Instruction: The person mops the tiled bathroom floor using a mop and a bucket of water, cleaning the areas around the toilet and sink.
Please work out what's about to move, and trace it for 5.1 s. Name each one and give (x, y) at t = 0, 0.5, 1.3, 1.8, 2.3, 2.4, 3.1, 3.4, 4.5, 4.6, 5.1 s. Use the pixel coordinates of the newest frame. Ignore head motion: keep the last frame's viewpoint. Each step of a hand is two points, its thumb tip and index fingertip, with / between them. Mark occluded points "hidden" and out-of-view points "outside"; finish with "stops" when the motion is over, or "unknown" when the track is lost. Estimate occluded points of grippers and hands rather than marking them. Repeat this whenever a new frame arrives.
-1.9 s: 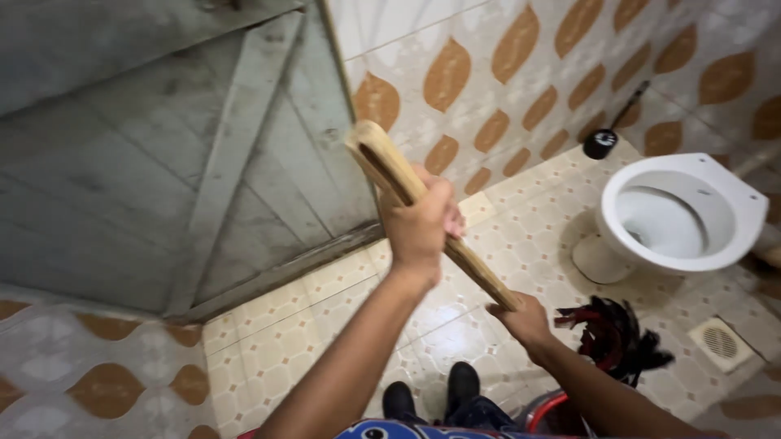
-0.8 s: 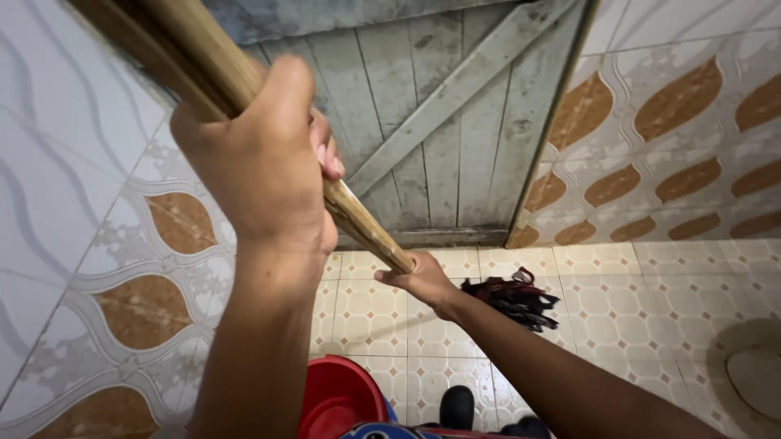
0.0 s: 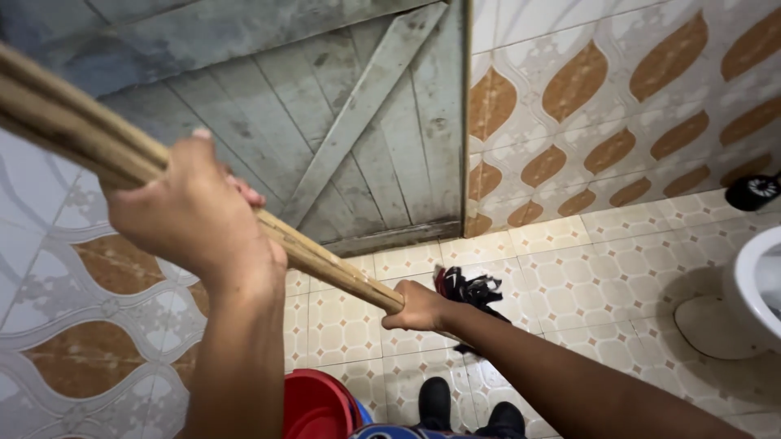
wooden-handled string mop: (387, 299) (491, 317) (612, 362) (481, 269) (411, 251) (395, 250) (309, 274) (293, 280) (433, 279) (449, 277) (514, 293)
left hand: (199, 150)/(186, 149) (373, 206)/(381, 220) (582, 268)/(570, 266) (433, 159)/(408, 165) (342, 181)/(307, 187) (323, 191)/(287, 200) (239, 211)/(198, 234) (189, 180)/(166, 221) (313, 182)/(307, 192) (341, 187)/(335, 199) (451, 230)/(440, 236)
right hand: (387, 325)/(398, 322) (495, 340)/(507, 342) (595, 382)/(608, 396) (476, 286)/(485, 293) (417, 260)/(423, 262) (401, 259)/(408, 262) (320, 288)/(323, 286) (317, 305)/(332, 298) (441, 307)/(450, 303) (454, 305)/(454, 300) (522, 321)/(526, 317)

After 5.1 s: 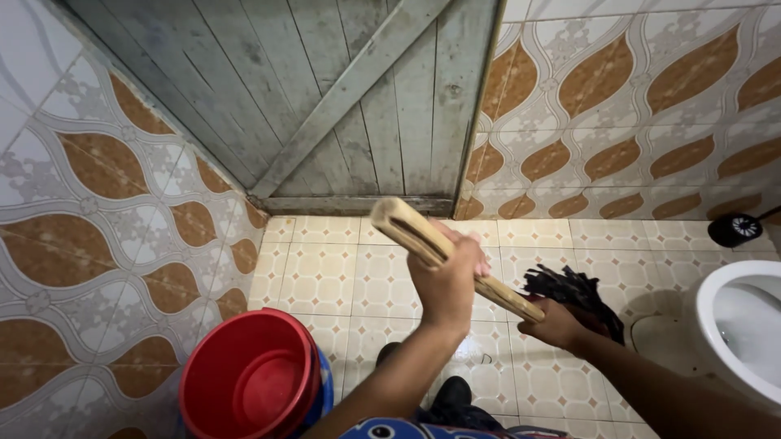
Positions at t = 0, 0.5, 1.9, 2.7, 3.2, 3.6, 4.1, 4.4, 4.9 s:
wooden-handled string mop: (525, 309) (511, 314) (327, 257) (453, 256) (548, 299) (641, 344) (608, 304) (574, 256) (552, 231)
left hand: (474, 241)/(461, 247) (460, 248)/(445, 256) (125, 102)/(119, 152) (343, 82)/(342, 99) (487, 160)/(492, 184) (636, 258)/(627, 259) (648, 162)/(626, 172) (639, 105)/(597, 117) outside
right hand: (521, 329)/(526, 325) (505, 329)/(515, 330) (326, 277)/(340, 276) (441, 280)/(452, 278) (525, 318)/(538, 325) (614, 361)/(620, 360) (576, 317)/(576, 324) (544, 267)/(546, 280) (525, 257)/(534, 264)

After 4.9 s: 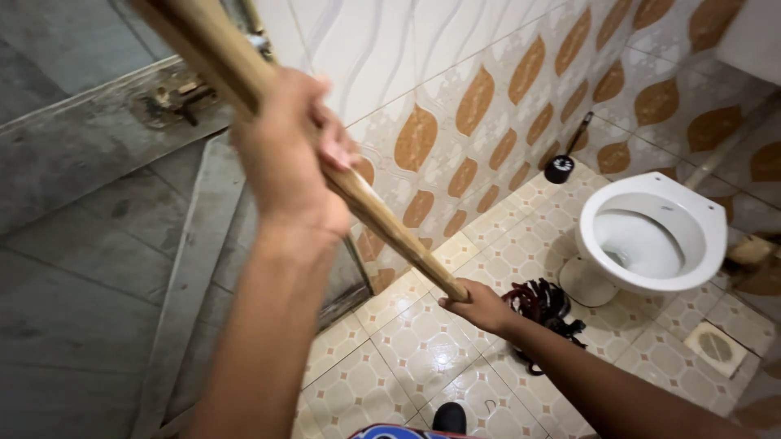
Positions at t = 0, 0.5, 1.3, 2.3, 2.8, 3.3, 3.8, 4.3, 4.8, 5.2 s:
wooden-handled string mop: (447, 284) (486, 291) (559, 251) (689, 298) outside outside outside outside outside outside
left hand: (322, 77)/(309, 107) (365, 74)/(359, 94) (589, 189)/(584, 199) unknown
right hand: (441, 303)/(451, 303) (470, 305)/(488, 316) (529, 263)/(534, 259) (662, 295)/(653, 314) outside outside outside outside outside outside

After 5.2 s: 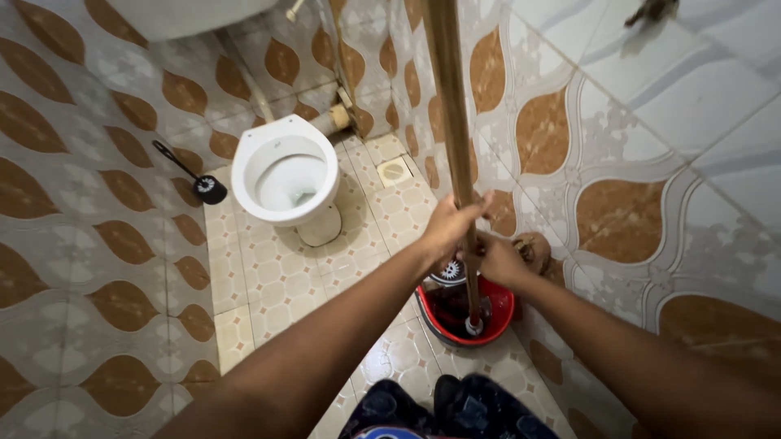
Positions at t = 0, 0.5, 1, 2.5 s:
wooden-handled string mop: (467, 232) (484, 221) (509, 162) (507, 157)
left hand: (490, 197)/(480, 207) (515, 176)/(504, 187) outside/(554, 51) (544, 100)/(536, 82)
right hand: (460, 255)/(465, 245) (476, 243)/(482, 225) (475, 166)/(508, 145) (479, 163)/(490, 159)

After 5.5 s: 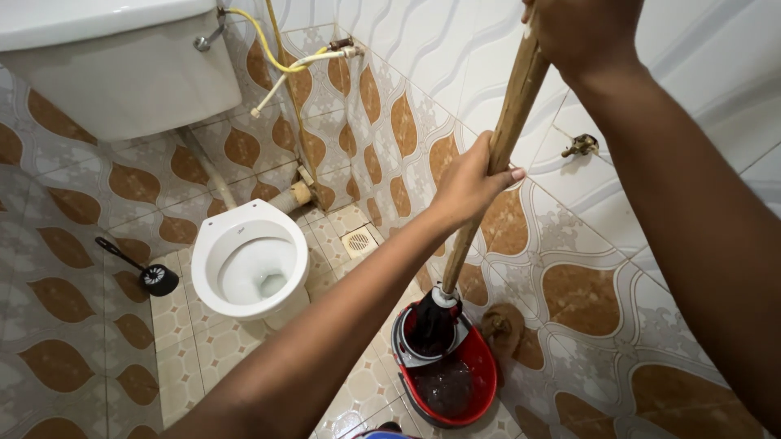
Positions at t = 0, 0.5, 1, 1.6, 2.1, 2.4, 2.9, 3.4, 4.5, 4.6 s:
wooden-handled string mop: (498, 159) (494, 170) (526, 139) (485, 171) (465, 185) (473, 193) (481, 187) (491, 165) (470, 190) (467, 188)
left hand: (526, 172)/(501, 161) (517, 187)/(491, 180) (570, 135)/(535, 131) (507, 185)/(490, 183) (485, 200)/(476, 213) (490, 189)/(483, 179) (498, 215)/(486, 219) (505, 147)/(501, 162) (493, 216)/(488, 203) (490, 213)/(484, 202)

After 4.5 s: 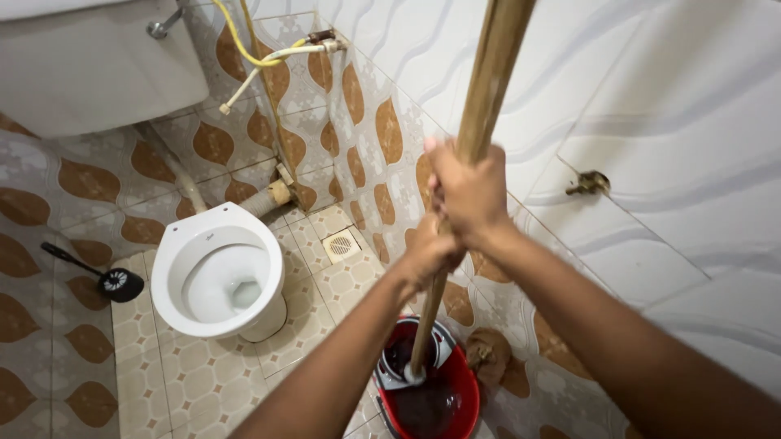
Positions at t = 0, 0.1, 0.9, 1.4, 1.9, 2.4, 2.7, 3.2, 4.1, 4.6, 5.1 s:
wooden-handled string mop: (451, 219) (448, 216) (453, 201) (452, 220) (441, 229) (400, 232) (333, 243) (360, 253) (366, 204) (361, 215) (378, 217)
left hand: (478, 245)/(472, 228) (474, 240)/(468, 226) (480, 193)/(471, 190) (477, 233)/(470, 232) (466, 237)/(460, 239) (425, 238)/(422, 242) (364, 245)/(359, 253) (375, 279)/(357, 287) (370, 172)/(359, 202) (367, 188)/(353, 201) (394, 188)/(382, 198)
right hand: (426, 143)/(433, 174) (432, 139)/(441, 168) (426, 114)/(449, 154) (437, 153)/(460, 182) (427, 165)/(447, 191) (366, 182)/(384, 198) (399, 246)/(391, 255) (386, 304)/(381, 302) (382, 269)/(376, 275) (379, 278)/(374, 284) (381, 275)/(375, 284)

